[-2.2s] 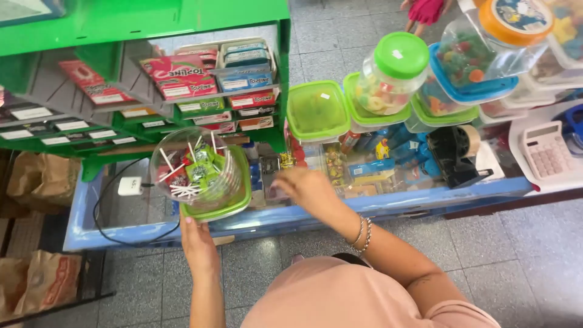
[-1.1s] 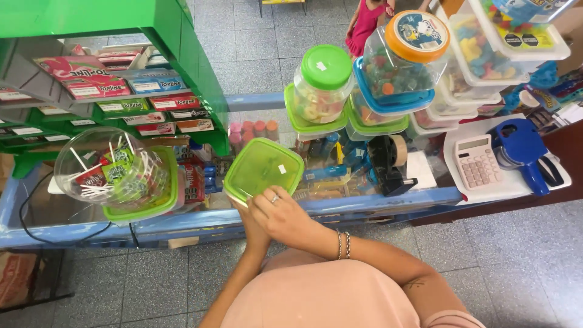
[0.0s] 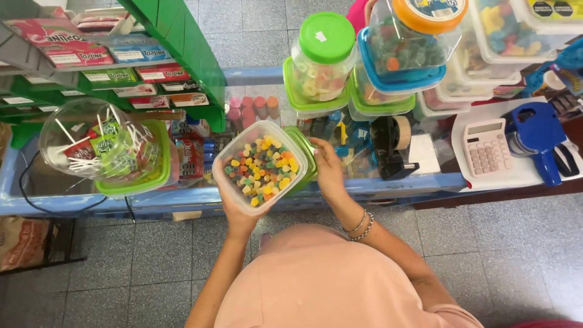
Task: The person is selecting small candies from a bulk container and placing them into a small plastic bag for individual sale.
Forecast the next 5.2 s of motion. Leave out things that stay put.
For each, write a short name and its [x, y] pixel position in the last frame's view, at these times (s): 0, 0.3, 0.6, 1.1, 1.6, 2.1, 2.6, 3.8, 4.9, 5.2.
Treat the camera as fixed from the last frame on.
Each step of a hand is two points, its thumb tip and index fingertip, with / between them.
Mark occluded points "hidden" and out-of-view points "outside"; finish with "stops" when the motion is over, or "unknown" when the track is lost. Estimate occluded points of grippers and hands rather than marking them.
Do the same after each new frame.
clear square tub of gumdrops: [261, 168] [266, 156] [257, 153] stops
green square lid: [302, 159] [285, 180] [269, 178] stops
pack of small clear plastic bags: [424, 153] [424, 153] [424, 153] [424, 153] [420, 154] [454, 158] [423, 187] [329, 191] [321, 209] [328, 213]
black tape dispenser: [394, 146] [394, 146] [394, 146] [394, 146] [394, 146] [416, 144] [427, 133] stops
left hand: [277, 195]/[220, 155] [273, 187]/[235, 133] [263, 186]/[227, 131] [244, 203]/[249, 203] [399, 181]/[388, 147] [420, 179]/[409, 146] [414, 177]/[422, 147] [316, 199]/[320, 197] [310, 207]/[314, 204] [318, 209]/[320, 207]
right hand: [320, 151]/[314, 139] [296, 162]/[292, 151] [293, 169]/[290, 148] [437, 164]/[452, 159] [418, 157]/[444, 145] [463, 157]/[469, 153] [430, 186]/[433, 179] [378, 180]/[375, 169] [359, 196]/[341, 191] [354, 205]/[347, 201]

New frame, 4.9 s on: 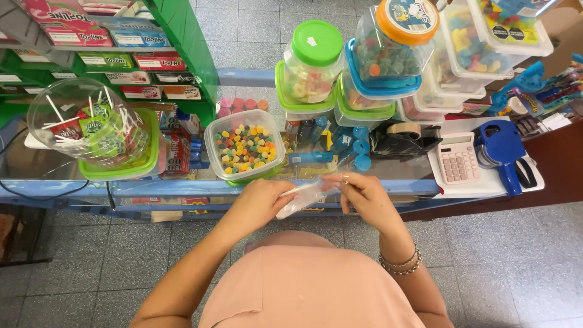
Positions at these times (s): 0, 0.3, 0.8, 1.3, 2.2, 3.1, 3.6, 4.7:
pack of small clear plastic bags: [304, 197] [310, 203] [330, 176] [336, 175] [347, 169] [366, 168] [365, 164] [336, 148]
left hand: [293, 195]/[297, 194] [301, 198]/[303, 197] [313, 176]/[312, 157] [319, 172]/[319, 166] [328, 164]/[327, 161] [344, 165]/[343, 161] [342, 163]/[340, 160] [316, 169]/[316, 145]
right hand: [340, 185]/[324, 180] [336, 196]/[328, 192] [347, 178]/[350, 177] [366, 175]/[364, 174] [376, 170]/[379, 166] [404, 167]/[402, 163] [406, 164]/[408, 161] [364, 144]/[364, 140]

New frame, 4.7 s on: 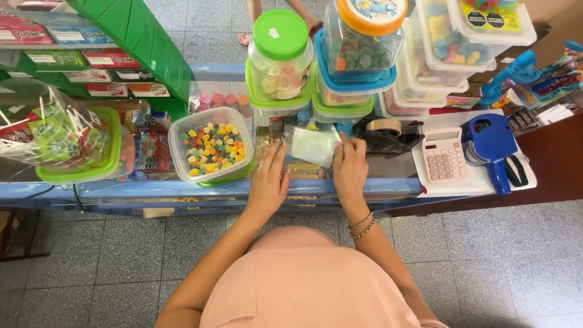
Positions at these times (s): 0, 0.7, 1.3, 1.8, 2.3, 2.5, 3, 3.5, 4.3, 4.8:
left hand: [286, 169]/[286, 144] [310, 177]/[310, 154] [309, 173]/[310, 151] [304, 159]/[297, 140] [304, 158]/[299, 141] [302, 160]/[297, 143] [298, 159]/[296, 143] stops
right hand: [340, 142]/[341, 137] [323, 148]/[329, 148] [349, 155]/[348, 151] [464, 173]/[474, 167] [471, 176]/[470, 176] [469, 164]/[472, 154] [470, 169]/[463, 157] [453, 182]/[445, 176] [475, 175]/[470, 165] [459, 172]/[453, 164]

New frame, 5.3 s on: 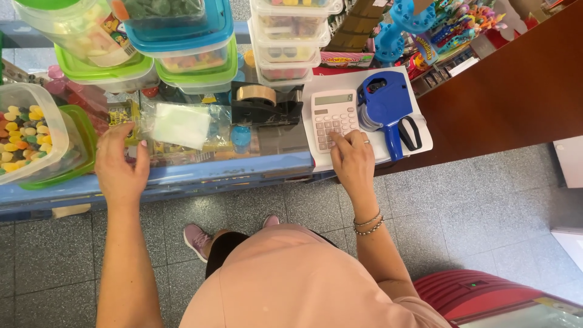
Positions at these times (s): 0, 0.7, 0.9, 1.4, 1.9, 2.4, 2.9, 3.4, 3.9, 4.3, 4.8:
left hand: [138, 143]/[131, 125] [139, 143]/[133, 126] [139, 144]/[132, 126] [138, 145]/[133, 128] [135, 146]/[133, 131] [135, 144]/[135, 131] [150, 144]/[148, 129] [147, 142]/[147, 134] [143, 141]/[143, 134] [135, 142]/[139, 133] [134, 143]/[138, 133]
right hand: [338, 142]/[332, 135] [361, 152]/[357, 143] [364, 154]/[361, 145] [356, 156]/[360, 145] [355, 148]/[362, 133] [364, 153]/[360, 136] [365, 152]/[360, 135] [363, 153]/[359, 136] [365, 148]/[360, 132] [360, 127]/[355, 117] [358, 128]/[352, 116]

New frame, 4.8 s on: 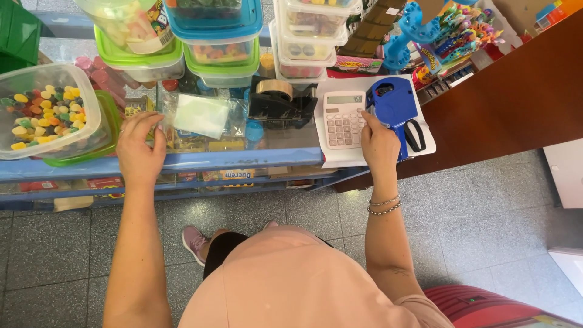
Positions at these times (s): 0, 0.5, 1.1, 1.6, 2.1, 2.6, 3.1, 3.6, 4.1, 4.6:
single small clear plastic bag: hidden hidden hidden hidden [197, 160] [209, 168] [216, 184] [199, 167] [185, 172] [194, 168]
left hand: [157, 126]/[162, 117] [179, 130]/[179, 121] [193, 127]/[191, 126] [181, 129]/[183, 126] [180, 154]/[182, 151] [191, 170]/[195, 156] [196, 177]/[195, 169] [184, 170]/[181, 149] [164, 159]/[172, 153] [175, 169]/[178, 165]
right hand: [367, 126]/[361, 115] [368, 135]/[362, 121] [280, 184]/[268, 177] [251, 191]/[239, 182] [222, 163]/[233, 130] [225, 165]/[226, 159] [235, 172]/[238, 170] [224, 163]/[221, 165] [210, 165]/[207, 162] [218, 161]/[217, 156]

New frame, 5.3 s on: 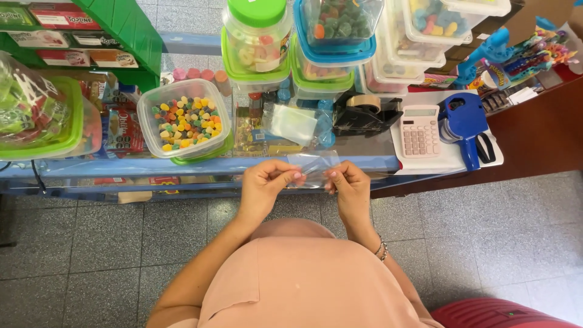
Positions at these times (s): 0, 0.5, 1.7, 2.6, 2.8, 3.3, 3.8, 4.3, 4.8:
single small clear plastic bag: [313, 169] [310, 181] [304, 186] [305, 181] [308, 188] [280, 189] [223, 193] [179, 203] [201, 188]
left hand: [302, 173]/[302, 167] [298, 176]/[297, 175] [287, 173]/[289, 168] [286, 176]/[286, 167] [293, 176]/[294, 170] [278, 179]/[274, 159] [213, 183]/[215, 185] [181, 210]/[169, 174] [183, 177]/[187, 167]
right hand: [331, 169]/[327, 174] [323, 174]/[323, 176] [424, 131]/[433, 122] [409, 160]/[414, 151] [366, 168]/[371, 147] [283, 179]/[283, 168] [224, 182]/[222, 181] [175, 198]/[182, 197] [217, 180]/[219, 172]

